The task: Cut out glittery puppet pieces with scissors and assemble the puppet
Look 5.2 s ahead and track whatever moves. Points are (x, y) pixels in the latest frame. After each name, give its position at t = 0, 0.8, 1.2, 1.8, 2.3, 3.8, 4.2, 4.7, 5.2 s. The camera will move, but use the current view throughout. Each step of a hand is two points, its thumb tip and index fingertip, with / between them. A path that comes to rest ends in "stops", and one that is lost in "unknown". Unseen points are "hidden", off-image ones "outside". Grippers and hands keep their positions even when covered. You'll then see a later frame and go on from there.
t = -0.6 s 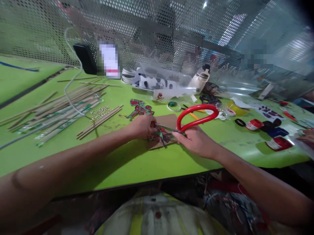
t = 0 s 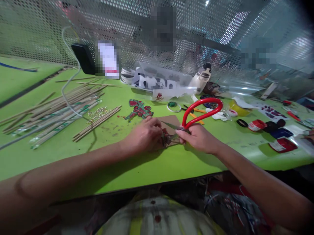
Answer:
red and yellow handled scissors: (186, 129) (193, 133) (191, 133) (186, 132) (181, 132) (197, 130) (193, 133) (197, 121) (185, 111)
jointed glittery puppet figure: (166, 137) (164, 136) (164, 137) (163, 137) (163, 138) (162, 137) (161, 139) (158, 139) (126, 122)
left hand: (163, 137)/(162, 138) (165, 153)/(166, 144) (165, 154)/(165, 146) (165, 153)/(163, 150) (165, 154)/(161, 153) (163, 145)/(162, 147) (161, 145)/(160, 129) (155, 141)/(159, 129) (130, 117)/(132, 116)
right hand: (177, 131)/(183, 144) (183, 132)/(185, 147) (180, 133)/(182, 148) (175, 130)/(179, 144) (172, 131)/(176, 144) (185, 127)/(184, 138) (182, 131)/(180, 139) (189, 119)/(188, 126) (177, 109)/(178, 114)

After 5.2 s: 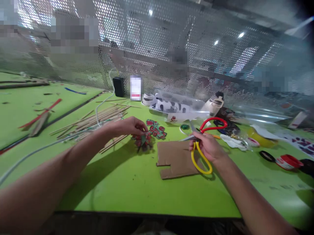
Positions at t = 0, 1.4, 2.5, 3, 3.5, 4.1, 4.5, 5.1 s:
red and yellow handled scissors: (199, 135) (197, 143) stops
jointed glittery puppet figure: (143, 140) (136, 146) stops
wide glittery puppet piece: hidden hidden (159, 131) (161, 134) (162, 133) (161, 122) (154, 127) (152, 140)
left hand: (147, 136)/(148, 135) (151, 120)/(150, 118) (157, 134)/(157, 123) (154, 126)/(152, 127) (159, 133)/(158, 131) (157, 124)/(157, 124) (158, 121)/(159, 125) (156, 131)/(154, 130)
right hand: (192, 133)/(192, 138) (189, 140)/(189, 145) stops

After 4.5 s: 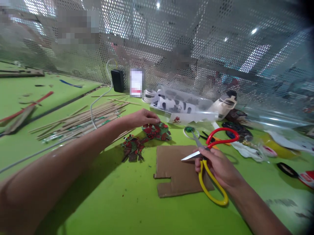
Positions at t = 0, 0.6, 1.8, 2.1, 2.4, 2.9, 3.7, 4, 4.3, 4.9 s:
red and yellow handled scissors: (204, 152) (204, 153) (204, 153) (204, 152) (204, 152) (208, 151) (233, 151) (220, 157) (212, 162) (208, 163)
wide glittery puppet piece: (154, 129) (151, 143) (149, 149) stops
angular glittery puppet piece: (157, 133) (157, 133) (162, 127) (160, 129) (156, 129) (157, 135) stops
narrow glittery puppet limb piece: hidden hidden hidden hidden hidden (162, 133) (173, 163) (171, 164) (171, 171) (180, 181)
left hand: (159, 122)/(160, 125) (156, 132)/(154, 131) (155, 126)/(158, 122) (155, 126)/(157, 122) (153, 121)/(155, 119) (162, 121)/(165, 117) (168, 155)/(176, 154) (160, 161)/(166, 163) (156, 170)/(164, 168) (179, 200)/(179, 205)
right hand: (198, 148)/(196, 153) (197, 148)/(195, 153) (196, 148)/(197, 153) (196, 148)/(195, 153) (197, 148)/(195, 153) (201, 148)/(201, 153) (216, 149)/(216, 155) (203, 159)/(208, 173) (197, 164)/(203, 179) (192, 163)/(199, 179)

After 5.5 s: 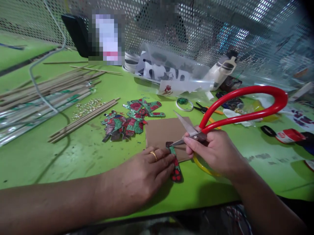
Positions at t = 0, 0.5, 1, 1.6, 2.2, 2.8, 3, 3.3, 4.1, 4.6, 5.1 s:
red and yellow handled scissors: (200, 136) (199, 139) (199, 139) (197, 140) (191, 139) (186, 138) (186, 139) (192, 138) (201, 131) (206, 130) (200, 139)
left hand: (168, 178)/(179, 166) (169, 185)/(179, 171) (169, 184)/(180, 170) (169, 184)/(180, 171) (168, 192)/(179, 178) (168, 191)/(178, 178) (169, 190)/(179, 179) (170, 186)/(175, 176) (168, 180)/(178, 177) (166, 178)/(175, 180) (164, 176)/(173, 178)
right hand: (185, 139)/(191, 155) (184, 142)/(191, 158) (184, 142)/(191, 158) (183, 142)/(191, 160) (178, 141)/(189, 158) (174, 140)/(186, 154) (175, 141)/(187, 154) (178, 140)/(189, 153) (185, 139)/(197, 154) (191, 139)/(195, 147) (186, 145)/(189, 151)

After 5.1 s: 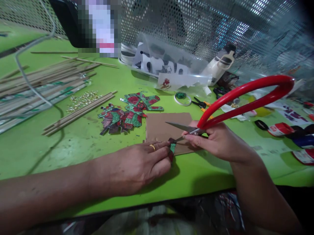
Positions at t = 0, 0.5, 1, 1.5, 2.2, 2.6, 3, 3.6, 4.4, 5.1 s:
red and yellow handled scissors: (198, 131) (198, 132) (191, 131) (186, 132) (209, 115) (207, 112) (203, 115) (198, 122) (206, 123) (198, 132)
narrow glittery puppet limb piece: (172, 149) (171, 149) (171, 150) (171, 149) (172, 150) (175, 154) (167, 139) (165, 138) (170, 133) (167, 132)
left hand: (162, 166)/(171, 169) (163, 166)/(171, 169) (165, 169)/(170, 168) (164, 169)/(170, 168) (162, 166)/(170, 164) (160, 170)/(169, 162) (154, 151)/(159, 147) (157, 153)/(159, 150) (165, 165)/(171, 150) (165, 165)/(172, 151)
right hand: (184, 137)/(187, 143) (183, 139)/(186, 142) (178, 136)/(180, 140) (175, 137)/(176, 141) (193, 121)/(200, 134) (191, 116)/(197, 132) (188, 118)/(195, 134) (183, 124)/(192, 137) (187, 125)/(196, 141) (182, 135)/(195, 149)

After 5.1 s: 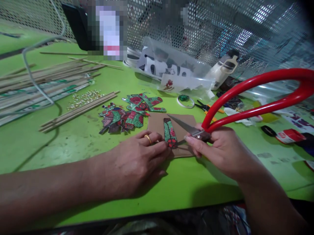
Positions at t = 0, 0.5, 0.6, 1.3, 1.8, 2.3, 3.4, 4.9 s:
narrow glittery puppet limb piece: (170, 133) (170, 133) (170, 133) (170, 134) (170, 133) (170, 133) (170, 133) (170, 145)
left hand: (167, 170)/(174, 155) (167, 170)/(174, 155) (167, 169)/(174, 154) (167, 170)/(173, 155) (167, 169)/(174, 154) (168, 169)/(172, 157) (166, 161)/(173, 152) (169, 170)/(174, 152)

